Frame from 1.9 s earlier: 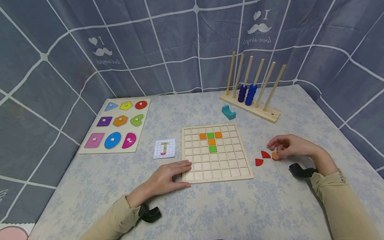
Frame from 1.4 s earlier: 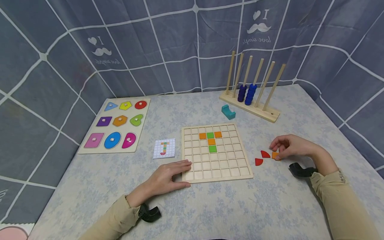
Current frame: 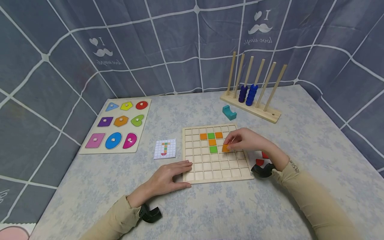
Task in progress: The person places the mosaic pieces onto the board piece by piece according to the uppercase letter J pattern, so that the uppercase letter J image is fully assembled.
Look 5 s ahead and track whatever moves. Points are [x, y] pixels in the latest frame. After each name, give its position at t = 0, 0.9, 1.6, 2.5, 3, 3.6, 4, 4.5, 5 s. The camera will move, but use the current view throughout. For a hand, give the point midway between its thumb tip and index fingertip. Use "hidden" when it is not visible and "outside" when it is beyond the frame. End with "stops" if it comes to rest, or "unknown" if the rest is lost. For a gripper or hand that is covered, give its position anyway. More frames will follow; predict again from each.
orange square mosaic tile: [226, 149] [215, 157] stops
right hand: [225, 147] [218, 152] [250, 139] [261, 145] [262, 150] [263, 155] stops

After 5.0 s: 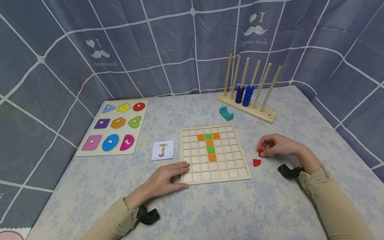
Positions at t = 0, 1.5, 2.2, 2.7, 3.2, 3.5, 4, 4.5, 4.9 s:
red quarter-circle mosaic tile: [260, 152] [212, 166] stops
right hand: [258, 153] [214, 164] [244, 147] [251, 148] [253, 154] [253, 155] [254, 160] stops

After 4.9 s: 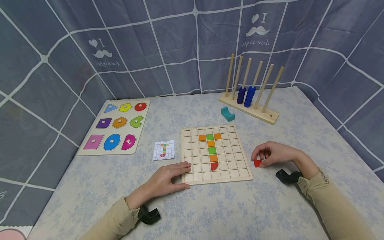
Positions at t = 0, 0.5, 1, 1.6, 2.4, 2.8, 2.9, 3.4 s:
red quarter-circle mosaic tile: [257, 163] [258, 161] [236, 153] [207, 160] [206, 166] [205, 166] [205, 167] hidden
right hand: [255, 163] [255, 163] [235, 153] [206, 158] [204, 165] stops

